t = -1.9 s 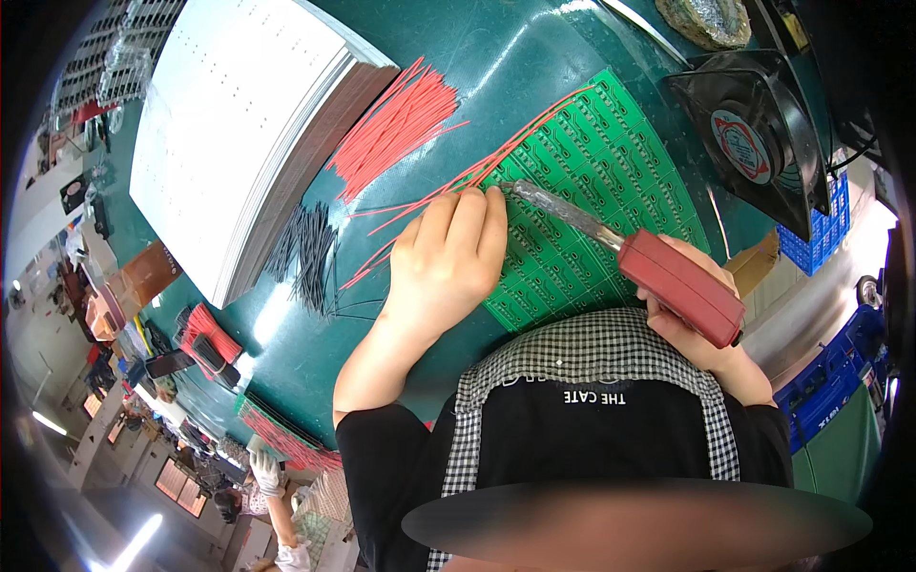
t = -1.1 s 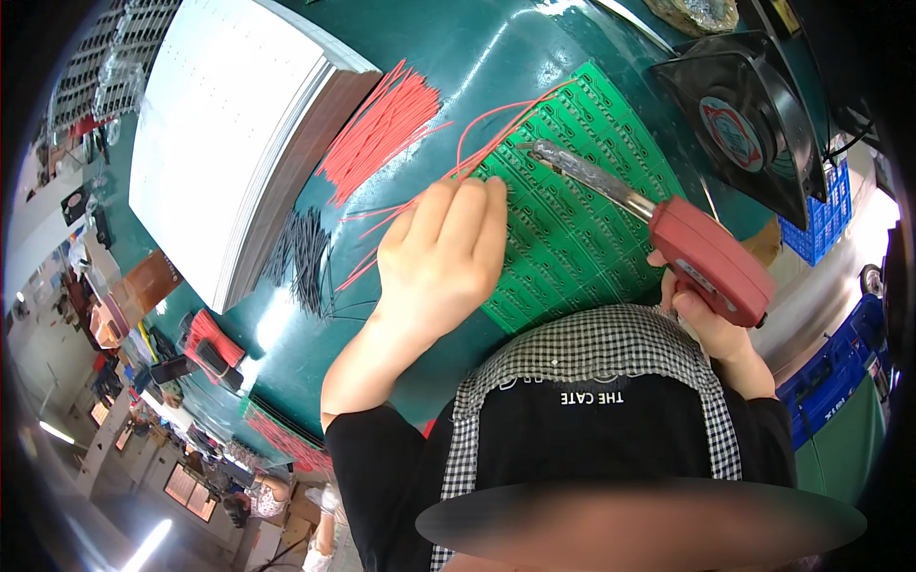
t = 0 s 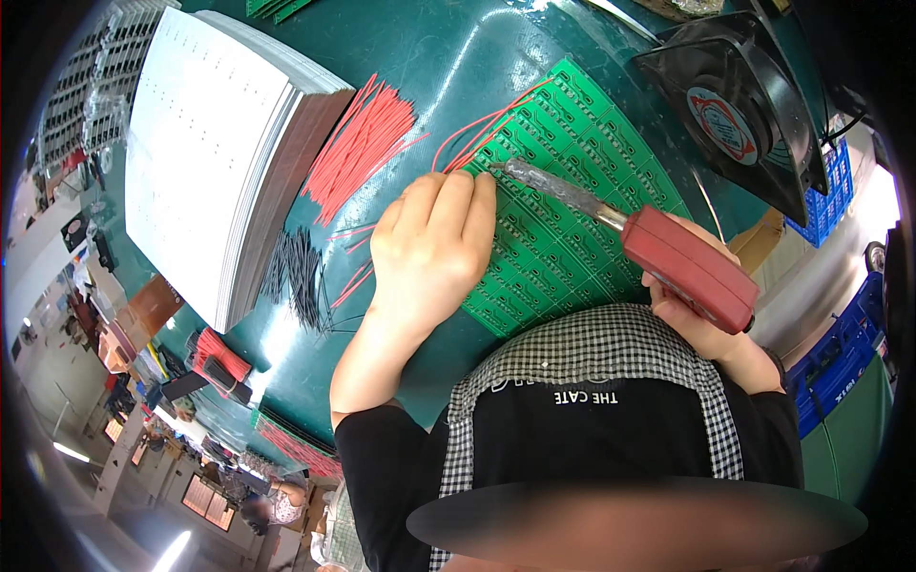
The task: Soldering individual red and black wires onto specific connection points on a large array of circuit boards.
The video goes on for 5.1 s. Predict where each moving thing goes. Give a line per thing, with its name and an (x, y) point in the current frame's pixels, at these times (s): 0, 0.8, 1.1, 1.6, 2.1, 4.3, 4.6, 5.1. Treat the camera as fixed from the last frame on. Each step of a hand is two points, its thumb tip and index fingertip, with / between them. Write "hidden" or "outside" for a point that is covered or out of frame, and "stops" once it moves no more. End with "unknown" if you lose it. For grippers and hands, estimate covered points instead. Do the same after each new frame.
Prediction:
red soldering gun: (667, 252) (696, 235) (683, 239) (679, 241) (687, 245) (686, 231) (692, 227) (712, 218)
left hand: (466, 204)/(481, 176) (477, 200)/(483, 168) (476, 191)/(497, 157) (480, 193)/(498, 159) (487, 192)/(495, 159) (496, 170)/(508, 142) (497, 170)/(509, 143) (514, 150)/(530, 123)
right hand: (647, 311)/(650, 237) (674, 297)/(679, 198) (667, 296)/(669, 219) (664, 302)/(666, 230) (665, 303)/(670, 227) (671, 288)/(676, 215) (675, 288)/(673, 219) (687, 279)/(692, 200)

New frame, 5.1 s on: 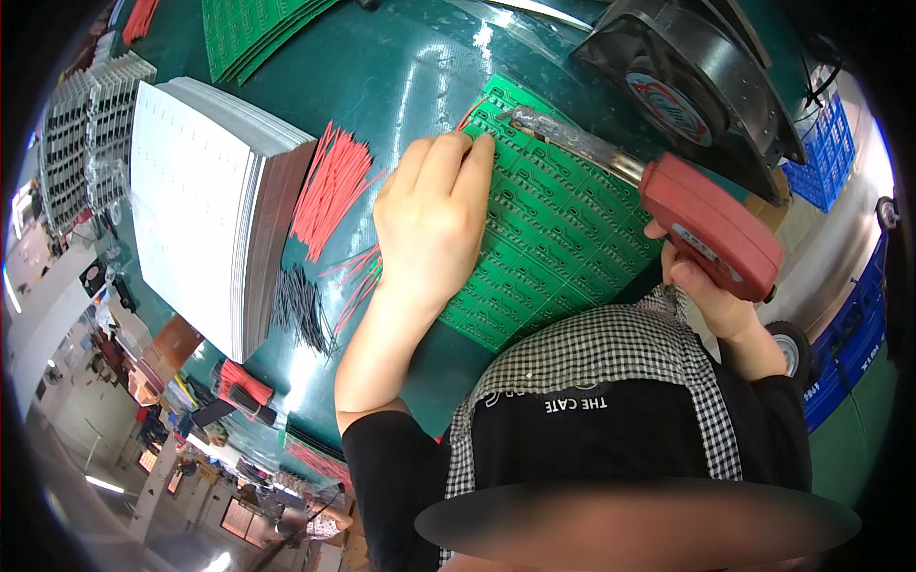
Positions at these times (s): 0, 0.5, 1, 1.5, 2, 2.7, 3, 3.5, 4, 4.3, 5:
red soldering gun: (687, 206) (674, 209) (683, 211) (687, 202) (676, 204) (720, 221) (711, 205) (705, 202) (698, 201) (699, 197) (686, 130)
small bunch of red wires: hidden hidden hidden hidden hidden hidden hidden (323, 123) (287, 133) (284, 132) (395, 237)
left hand: (473, 169)/(482, 141) (473, 167)/(480, 141) (472, 166)/(481, 141) (487, 137)/(487, 121) (488, 135)/(487, 123) (479, 166)/(488, 132) (342, 216)/(335, 202) (314, 142)/(307, 128) (281, 153)/(275, 143) (285, 150)/(284, 143) (404, 248)/(405, 233)
right hand: (667, 274)/(665, 190) (659, 276)/(657, 201) (662, 279)/(660, 204) (662, 266)/(665, 194) (655, 269)/(662, 194) (687, 274)/(686, 212) (680, 249)/(679, 195) (680, 245)/(680, 197) (677, 245)/(678, 198) (676, 241)/(677, 195) (664, 185)/(664, 135)

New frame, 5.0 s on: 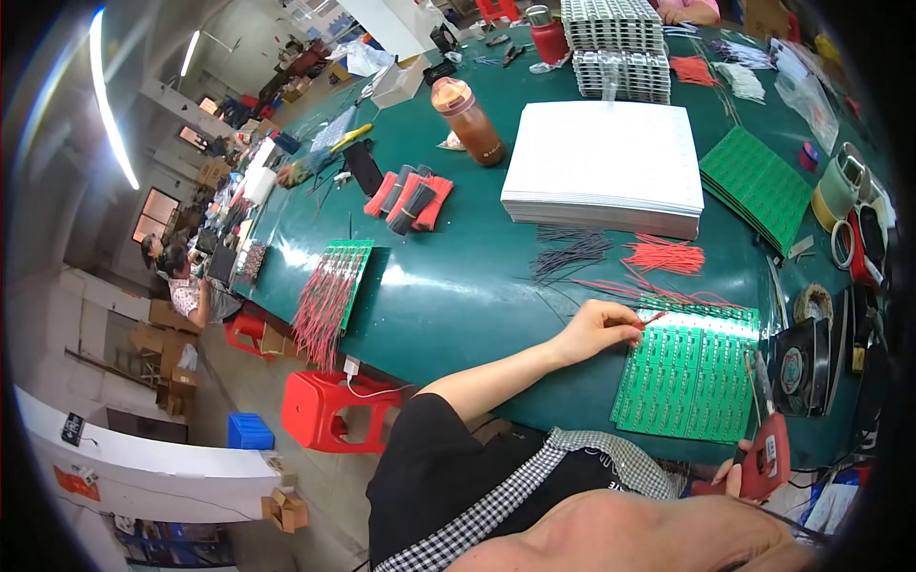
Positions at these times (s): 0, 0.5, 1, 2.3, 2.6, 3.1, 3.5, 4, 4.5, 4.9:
red soldering gun: (769, 446) (789, 357) (794, 372) (789, 361) (786, 356) (756, 376) (765, 369) (739, 402) (716, 439) (708, 445)
small bunch of red wires: (641, 325) (672, 423) (699, 426) (696, 413) (694, 410) (678, 398) (673, 413) (649, 410) (652, 381) (595, 308)
left hand: (637, 333)/(644, 331) (700, 426)/(700, 427) (713, 434)/(712, 437) (714, 424)/(723, 421) (716, 421)/(719, 422) (703, 412)/(705, 417) (700, 424)/(707, 421) (683, 414)/(687, 419) (651, 384)/(657, 386) (611, 322)/(624, 314)
right hand: (734, 463)/(756, 443) (720, 420)/(729, 395) (738, 410)/(779, 385) (735, 386)/(778, 355) (745, 388)/(797, 357) (735, 413)/(765, 380) (720, 401)/(749, 370) (696, 428)/(717, 399) (699, 453)/(738, 418) (681, 465)/(696, 434)

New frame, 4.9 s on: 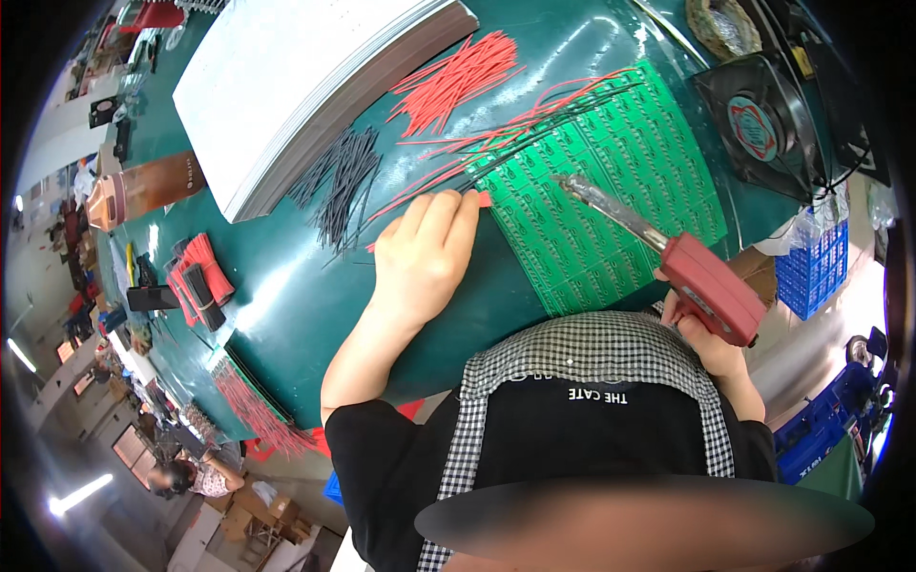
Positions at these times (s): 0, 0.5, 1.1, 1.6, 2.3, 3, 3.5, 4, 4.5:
red soldering gun: (696, 275) (656, 268) (657, 273) (650, 276) (648, 277) (676, 262) (669, 260) stops
small bunch of red wires: (429, 223) (436, 231) (434, 235) (433, 236) (435, 236) (433, 230) (448, 219) stops
left hand: (463, 217)/(471, 197) (472, 224)/(474, 205) (472, 227)/(474, 208) (469, 227)/(473, 206) (469, 226)/(472, 206) (470, 221)/(471, 203) (488, 214)/(493, 191) (486, 207)/(492, 188) (483, 214)/(496, 188)
right hand: (678, 327)/(671, 260) (631, 321)/(636, 245) (628, 326)/(638, 246) (625, 330)/(630, 271) (639, 323)/(637, 247) (649, 318)/(658, 235) (644, 317)/(653, 236) (637, 321)/(651, 247) (641, 318)/(648, 242)

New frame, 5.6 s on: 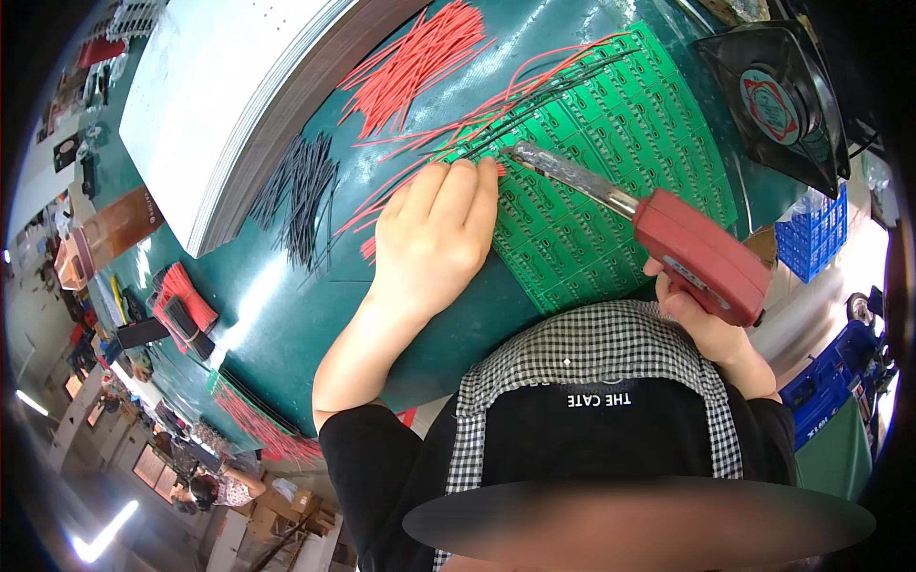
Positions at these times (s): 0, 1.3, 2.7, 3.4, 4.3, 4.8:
red soldering gun: (678, 239) (697, 229) (707, 221) (694, 225) (732, 207) (732, 211)
small bunch of red wires: (434, 210) (454, 194) (463, 179) (466, 179) (529, 127) (499, 150)
left hand: (470, 200)/(486, 164) (498, 175)/(506, 154) (515, 162)/(519, 140) (516, 153)/(516, 143) (520, 156)/(544, 104) (546, 134)/(557, 109)
right hand: (656, 302)/(660, 213) (670, 293)/(670, 223) (683, 284)/(685, 216) (674, 287)/(683, 205) (711, 268)/(705, 207) (711, 275)/(711, 211)

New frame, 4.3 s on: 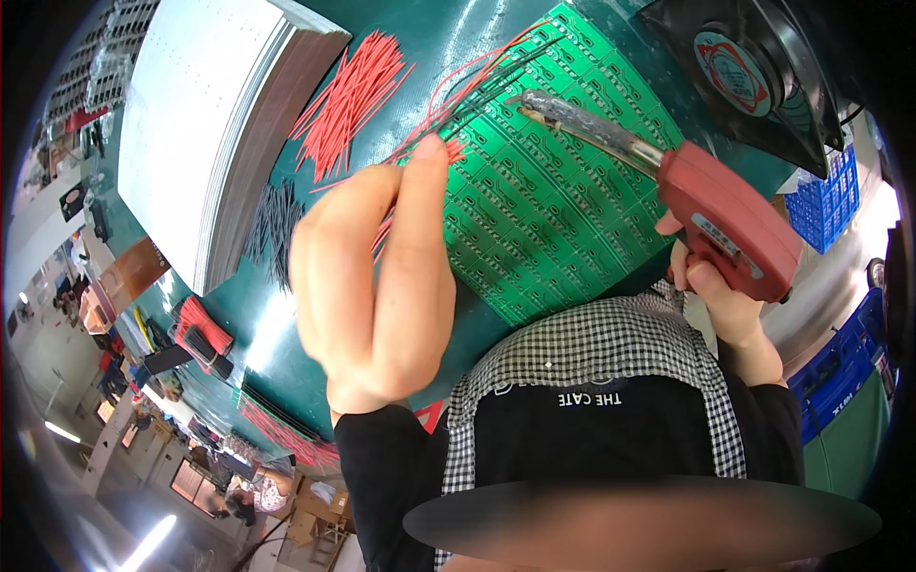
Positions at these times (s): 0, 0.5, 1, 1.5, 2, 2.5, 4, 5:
red soldering gun: (706, 199) (707, 203) (695, 206) (713, 203) (720, 192) (710, 196) (720, 183) (743, 178)
small bunch of red wires: (429, 169) (437, 178) (430, 179) (430, 178) (443, 158) (442, 158) (454, 140) (468, 124)
left hand: (434, 196)/(432, 146) (486, 151)/(492, 123) (481, 157)/(489, 123) (475, 156)/(491, 129) (500, 139)/(512, 105) (497, 141)/(511, 104) (508, 112)/(524, 88) (533, 95)/(545, 72)
right hand: (683, 272)/(674, 203) (687, 277)/(682, 205) (682, 281)/(682, 192) (690, 287)/(688, 200) (701, 264)/(703, 184) (690, 271)/(690, 205) (696, 259)/(702, 212) (718, 247)/(724, 179)

